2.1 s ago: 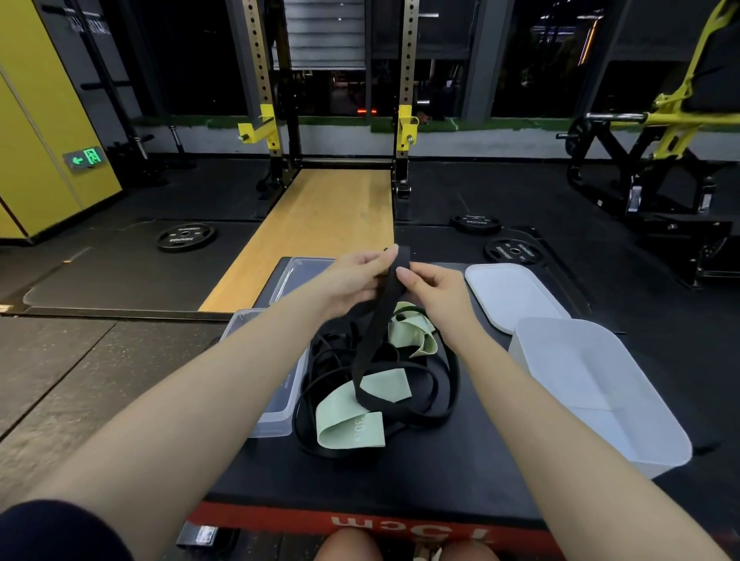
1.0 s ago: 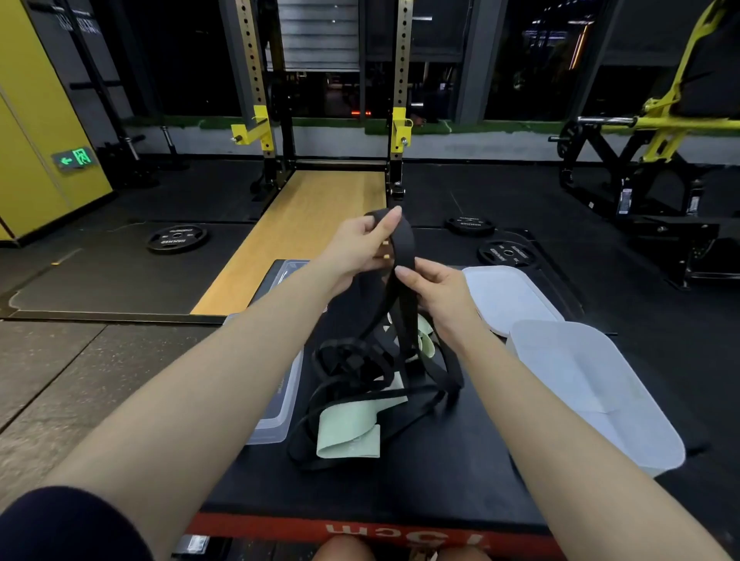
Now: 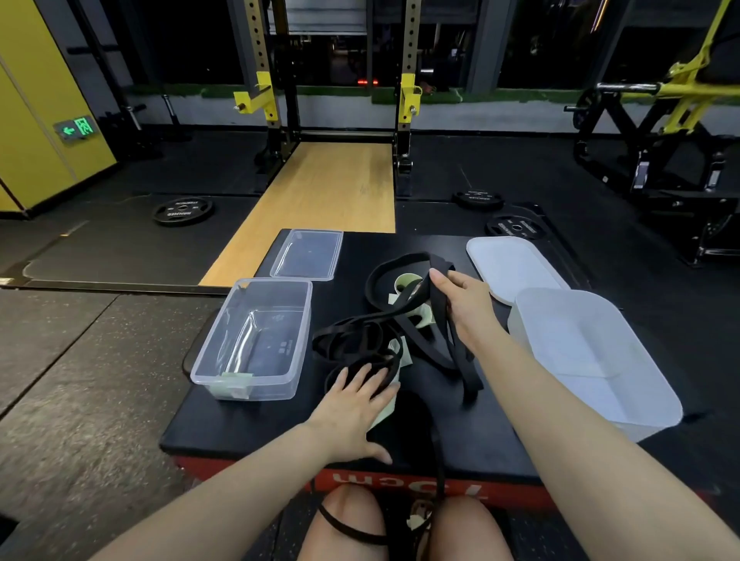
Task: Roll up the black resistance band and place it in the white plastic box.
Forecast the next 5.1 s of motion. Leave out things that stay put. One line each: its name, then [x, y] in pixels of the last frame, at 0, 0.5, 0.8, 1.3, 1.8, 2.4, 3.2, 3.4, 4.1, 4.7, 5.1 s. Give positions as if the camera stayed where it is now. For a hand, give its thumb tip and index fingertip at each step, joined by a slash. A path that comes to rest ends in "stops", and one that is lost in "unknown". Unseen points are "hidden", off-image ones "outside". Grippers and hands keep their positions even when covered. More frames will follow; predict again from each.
wide black resistance band: [435, 310] [437, 315] [440, 314] [457, 291] [452, 280] [446, 309] [432, 257] [429, 221] [427, 257] [439, 201] [443, 167]
thin black resistance band: [361, 359] [363, 360] [367, 357] [370, 355] [361, 323] [372, 352] [390, 328] stops
light green resistance band: [385, 393] [400, 368] [394, 364] [363, 345] [353, 299] [348, 315] [341, 338] stops
left hand: [392, 451]/[397, 377] [389, 408]/[415, 377] [376, 399]/[399, 379] [345, 321]/[394, 303] [307, 307]/[362, 275] [358, 342]/[386, 328] [411, 223]/[419, 219] [420, 187]/[424, 176] [438, 218]/[425, 213] [453, 130]/[450, 108] [463, 64]/[461, 39]
right hand: [427, 268]/[427, 291] [427, 281]/[421, 289] [435, 289]/[430, 285] [462, 248]/[457, 243] [458, 240]/[453, 237] [445, 284]/[441, 283] [444, 198]/[429, 200] [447, 150]/[431, 149] [427, 183]/[412, 184] [422, 242]/[454, 194] [412, 220]/[420, 180]

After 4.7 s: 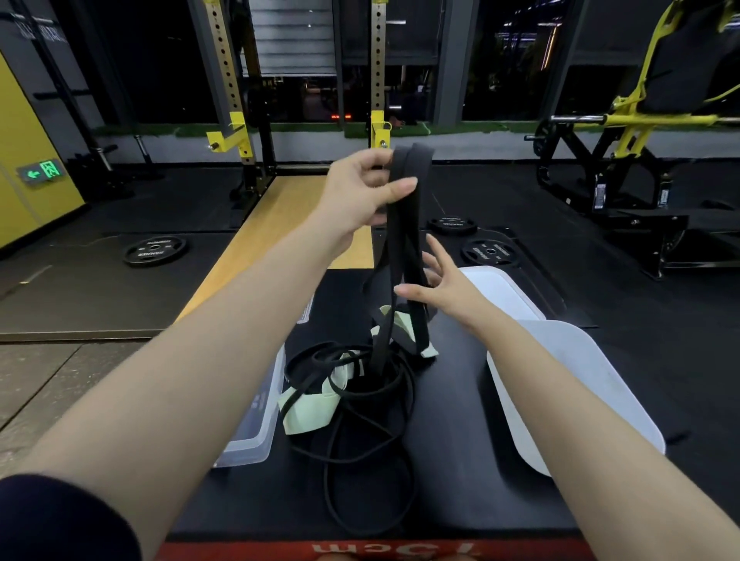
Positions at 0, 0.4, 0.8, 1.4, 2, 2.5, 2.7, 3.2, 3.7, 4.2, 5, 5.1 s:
wide black resistance band: [405, 249] [405, 217] [396, 239] [406, 250] [419, 222] [459, 219] [462, 246] [457, 366] [439, 385] [447, 399] stops
light green resistance band: [312, 405] [312, 405] [312, 405] [312, 405] [317, 411] [312, 403] [312, 398] [330, 347] [332, 347] [310, 401] stops
light green resistance band: [405, 333] [405, 333] [405, 333] [405, 333] [405, 333] [405, 333] [405, 333] [405, 333] [405, 333] [400, 331] [378, 329] [373, 332]
left hand: [412, 183]/[408, 161] [415, 124]/[411, 101] [395, 151]/[391, 131] [307, 183]/[322, 188] [371, 384]/[367, 348] [319, 373]/[320, 371] [306, 360]/[308, 354] [355, 373]/[365, 352] [372, 353]/[382, 332] [368, 353]/[400, 326] [378, 324]/[380, 327] [375, 324]/[375, 324]
right hand: [391, 290]/[421, 236] [379, 269]/[386, 227] [381, 287]/[379, 278] [396, 253]/[394, 251] [413, 185]/[409, 186] [462, 145]/[454, 154] [452, 180]/[447, 186] [437, 307]/[439, 313] [429, 337]/[455, 312] [419, 361]/[403, 335] [400, 350]/[401, 331] [407, 342]/[404, 332]

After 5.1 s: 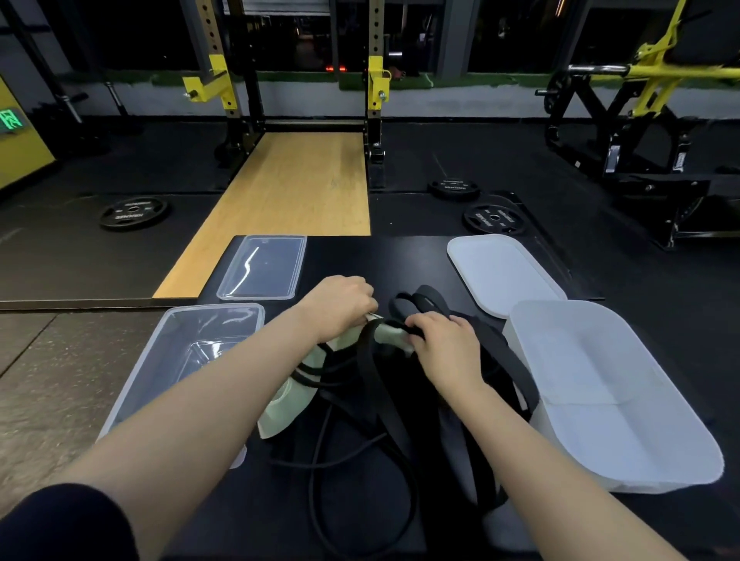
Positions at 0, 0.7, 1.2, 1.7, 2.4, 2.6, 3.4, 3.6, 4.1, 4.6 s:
thin black resistance band: [345, 428] [342, 429] [342, 451] [347, 429] [298, 365] [325, 362] [330, 363] [320, 355] [293, 354] [304, 347]
light green resistance band: [289, 399] [281, 406] [280, 374] [285, 374] [262, 351] [273, 349] [272, 355] [261, 353] [259, 386] [256, 426]
light green resistance band: [368, 331] [343, 350] [336, 379] [325, 375] [271, 334] [293, 334] [302, 338] [293, 335] [284, 335] [289, 341]
left hand: [370, 305]/[371, 305] [298, 339]/[313, 328] [324, 393]/[327, 359] [320, 389]/[319, 366] [291, 362]/[283, 311] [287, 379]/[295, 332] [318, 381]/[319, 348] [310, 369]/[308, 330] [274, 358]/[274, 330] [289, 345]/[290, 318]
right hand: [409, 328]/[405, 314] [465, 316]/[466, 295] [361, 449]/[365, 393] [374, 368]/[366, 359] [319, 353]/[297, 323] [355, 330]/[363, 307] [352, 357]/[359, 358] [347, 323]/[349, 322] [267, 389]/[268, 339] [329, 324]/[329, 304]

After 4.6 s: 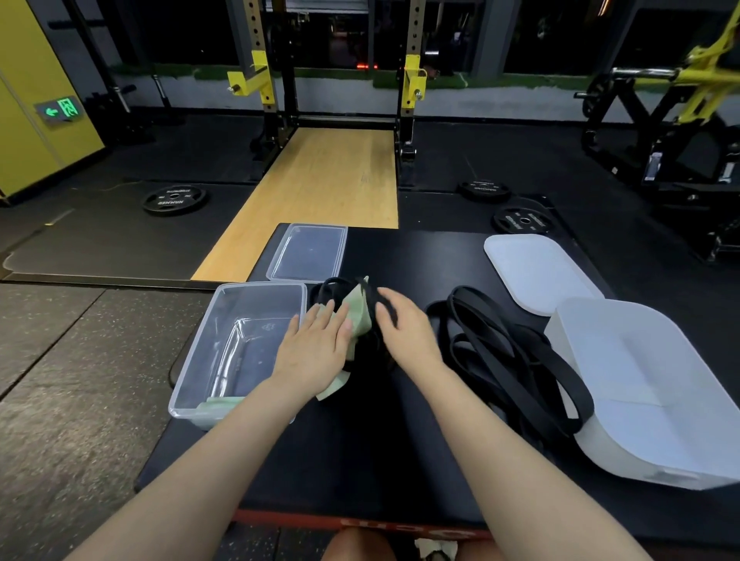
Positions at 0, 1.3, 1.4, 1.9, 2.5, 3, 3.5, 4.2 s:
wide black resistance band: [506, 361] [506, 390] [510, 396] [526, 411] [586, 435] [592, 440] [606, 416] [669, 384]
thin black resistance band: [370, 318] [373, 346] stops
light green resistance band: [335, 379] [357, 399] stops
left hand: [345, 320]/[344, 297] [433, 343]/[436, 325] [427, 344]/[431, 332] [456, 310]/[442, 289] [486, 267]/[486, 244] [558, 240]/[564, 210] [568, 176]/[580, 144] outside
right hand: [380, 305]/[379, 287] [495, 303]/[498, 305] [495, 303]/[494, 302] [508, 302]/[505, 307] [577, 220]/[575, 230] [544, 207]/[573, 182] [596, 117]/[572, 125] [683, 10]/outside

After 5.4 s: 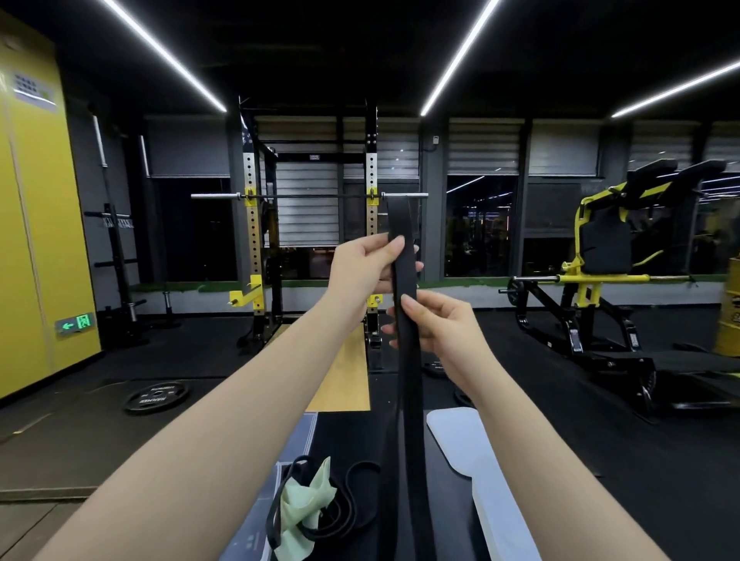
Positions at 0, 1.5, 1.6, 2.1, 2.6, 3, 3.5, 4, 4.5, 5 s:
wide black resistance band: [408, 376] [395, 458] [397, 461] [397, 466] [392, 467] [394, 468] [397, 472] [398, 487] [402, 494] [397, 489]
thin black resistance band: [330, 507] [330, 507] [330, 507] [330, 507] [330, 507] [330, 507] [330, 507] [349, 438] [348, 463] [314, 462]
left hand: [401, 242]/[405, 240] [393, 427]/[396, 430] [392, 428]/[390, 428] [396, 431]/[394, 427] [381, 429]/[384, 422] [385, 424]/[384, 426] [387, 433]/[388, 433] [380, 462]/[385, 456] [325, 435]/[332, 438] [388, 439]/[391, 448]
right hand: [404, 299]/[392, 300] [385, 409]/[387, 419] [388, 408]/[388, 415] [389, 407]/[390, 411] [389, 421]/[390, 431] [389, 435]/[389, 443] [391, 424]/[384, 435] [391, 437]/[392, 436] [394, 445]/[401, 442] [395, 434]/[399, 429]

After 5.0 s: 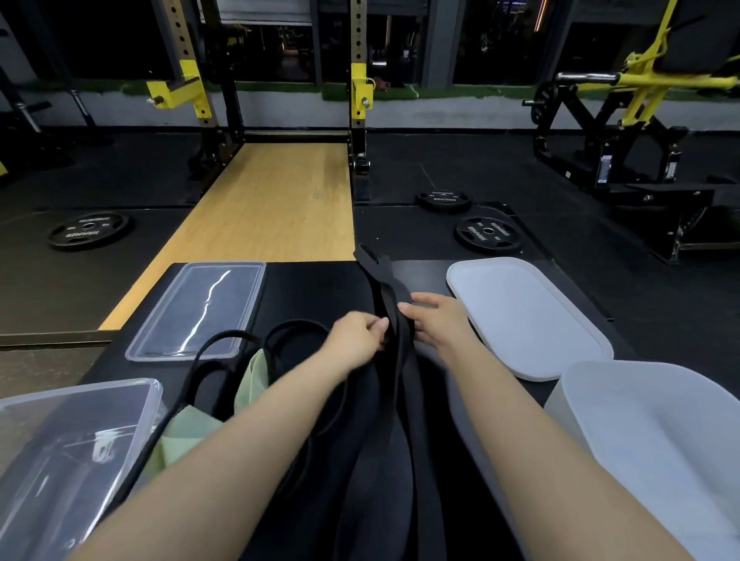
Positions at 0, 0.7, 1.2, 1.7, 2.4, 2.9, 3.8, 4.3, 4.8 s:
wide black resistance band: [400, 399] [393, 376] [387, 363] [386, 367] [397, 381] [395, 409] [417, 423] [419, 431] [409, 439]
left hand: [386, 319]/[391, 331] [386, 326]/[394, 329] [384, 296]/[389, 301] [391, 290]/[387, 287] [401, 336]/[407, 346] [393, 314]/[386, 304] [395, 311]/[381, 316] [400, 334]/[406, 340] [390, 323]/[386, 331]
right hand: [398, 308]/[405, 299] [394, 293]/[398, 295] [392, 312]/[396, 306] [385, 304]/[391, 309] [384, 297]/[397, 294] [395, 316]/[406, 318] [388, 344]/[388, 349] [420, 361]/[405, 371] [395, 355]/[401, 339]

